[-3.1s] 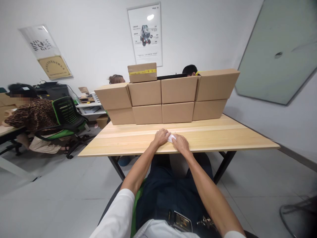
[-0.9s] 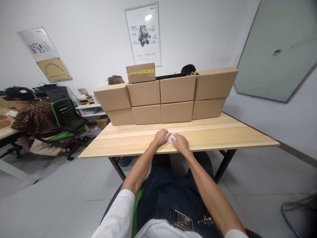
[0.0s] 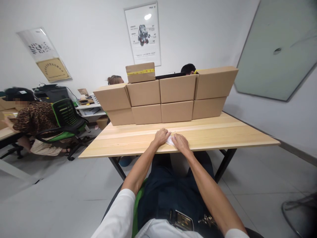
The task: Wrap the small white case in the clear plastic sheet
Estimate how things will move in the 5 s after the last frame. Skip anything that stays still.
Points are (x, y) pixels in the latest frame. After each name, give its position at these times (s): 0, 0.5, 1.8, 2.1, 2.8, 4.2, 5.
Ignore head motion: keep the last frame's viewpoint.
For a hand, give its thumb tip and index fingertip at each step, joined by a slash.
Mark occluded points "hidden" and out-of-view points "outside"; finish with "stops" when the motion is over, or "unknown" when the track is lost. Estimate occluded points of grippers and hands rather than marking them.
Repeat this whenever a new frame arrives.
small white case: (170, 140) (170, 140) (171, 138) (173, 137) (175, 136) (172, 133) hidden
left hand: (169, 132)/(168, 136) (169, 132)/(168, 136) (165, 130)/(167, 132) (167, 136)/(172, 133) (172, 137)/(175, 132) (171, 127)/(168, 131) (169, 134)/(168, 133)
right hand: (173, 137)/(174, 139) (173, 137)/(173, 141) (176, 136)/(174, 138) (178, 135)/(176, 138) (176, 129)/(177, 137) (174, 135)/(174, 137) (169, 139)/(166, 142)

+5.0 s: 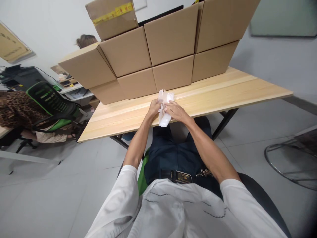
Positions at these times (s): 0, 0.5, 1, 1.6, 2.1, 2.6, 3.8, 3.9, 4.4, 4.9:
clear plastic sheet: (165, 109) (166, 109) (167, 111) (174, 109) (176, 109) (172, 108) (177, 107) (177, 108) (181, 107) (183, 107)
small white case: hidden hidden hidden (175, 100) (178, 102) hidden (191, 96) (189, 92) hidden hidden
left hand: (165, 104)/(164, 104) (162, 106)/(162, 100) (164, 104)/(163, 99) (162, 106)/(161, 101) (161, 105)/(161, 101) (160, 104)/(160, 94) (159, 102)/(155, 95) (157, 100)/(150, 93) (180, 107)/(178, 103) (179, 107)/(175, 101)
right hand: (165, 110)/(163, 114) (166, 107)/(167, 107) (167, 107)/(166, 104) (180, 101)/(177, 93) (180, 100)/(177, 94) (178, 105)/(175, 106) (189, 101)/(189, 94) (185, 104)/(185, 95) (185, 104)/(183, 105) (194, 101)/(192, 101)

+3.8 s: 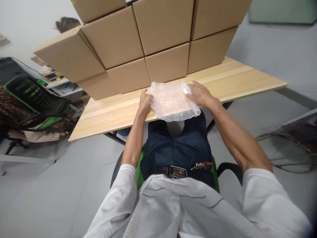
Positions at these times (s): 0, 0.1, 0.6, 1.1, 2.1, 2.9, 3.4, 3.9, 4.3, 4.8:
clear plastic sheet: (172, 101) (172, 102) (176, 101) stops
small white case: (187, 89) (184, 85) hidden hidden hidden (197, 83) stops
left hand: (153, 97)/(149, 89) (151, 94)/(144, 87) (175, 101)/(173, 97) (175, 102)/(170, 95) (166, 101)/(160, 97) (160, 102)/(155, 96) stops
right hand: (185, 95)/(185, 87) (181, 97)/(180, 88) (180, 98)/(178, 99) (189, 95)/(187, 94) (196, 92)/(195, 85) (203, 102)/(199, 103) (211, 100)/(205, 96) (275, 73)/(262, 76) (302, 69)/(283, 72) (220, 73)/(216, 80)

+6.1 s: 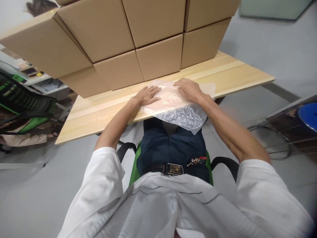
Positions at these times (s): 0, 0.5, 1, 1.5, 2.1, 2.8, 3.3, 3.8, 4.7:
clear plastic sheet: (176, 104) (180, 101) (180, 101) (176, 100) (187, 100) (177, 96) (175, 93) (177, 92) (173, 92)
left hand: (160, 98)/(160, 88) (160, 102)/(160, 97) (158, 92)/(160, 88) (161, 90)/(161, 80) (161, 110)/(167, 109) (148, 92)/(149, 86) (160, 100)/(157, 93) (161, 99)/(154, 92) (157, 101)/(149, 94)

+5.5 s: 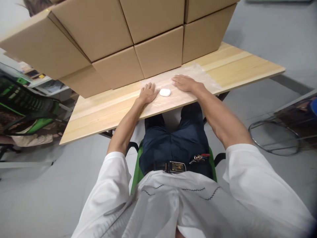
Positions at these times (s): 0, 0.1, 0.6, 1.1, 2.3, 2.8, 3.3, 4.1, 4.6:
left hand: (158, 90)/(154, 85) (157, 90)/(151, 85) (155, 86)/(153, 82) (150, 91)/(147, 84) (151, 99)/(147, 92) (154, 99)/(151, 91) (156, 102)/(154, 95) (155, 94)/(154, 90) (159, 95)/(154, 88)
right hand: (171, 83)/(170, 80) (175, 81)/(175, 77) (169, 82)/(169, 77) (185, 79)/(187, 74) (199, 87)/(202, 80) (182, 91)/(180, 83) (162, 98)/(155, 92) (162, 79)/(160, 86) (168, 86)/(165, 84)

